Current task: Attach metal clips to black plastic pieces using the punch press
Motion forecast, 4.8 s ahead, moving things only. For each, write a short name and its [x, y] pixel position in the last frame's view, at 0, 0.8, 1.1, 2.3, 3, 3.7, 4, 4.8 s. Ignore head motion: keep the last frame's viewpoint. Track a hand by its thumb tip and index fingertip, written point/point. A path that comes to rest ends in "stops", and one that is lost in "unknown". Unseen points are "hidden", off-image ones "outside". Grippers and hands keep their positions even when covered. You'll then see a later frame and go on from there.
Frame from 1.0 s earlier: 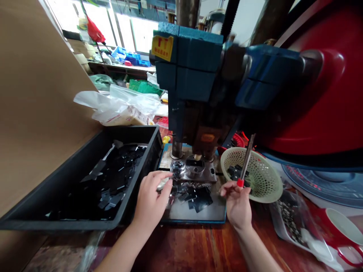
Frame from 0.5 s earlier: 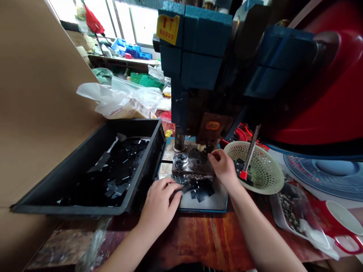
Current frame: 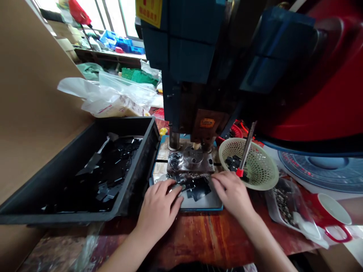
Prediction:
black plastic piece: hidden hidden hidden [193, 191] [189, 167] [192, 151] stops
small metal clip: [178, 189] hidden hidden hidden hidden hidden hidden [179, 196]
left hand: [179, 197]/[182, 188] [192, 199]/[195, 192] [191, 199]/[195, 193] [189, 177]/[194, 180] [188, 168]/[188, 163] [188, 152]/[193, 146] [182, 173]/[186, 167] [171, 202]/[177, 197]
right hand: [219, 179]/[214, 176] [203, 169]/[201, 170] [195, 157]/[193, 157] [194, 190]/[190, 185] [195, 170]/[193, 169] [198, 152]/[196, 148] [214, 165]/[210, 164] [221, 211]/[215, 207]

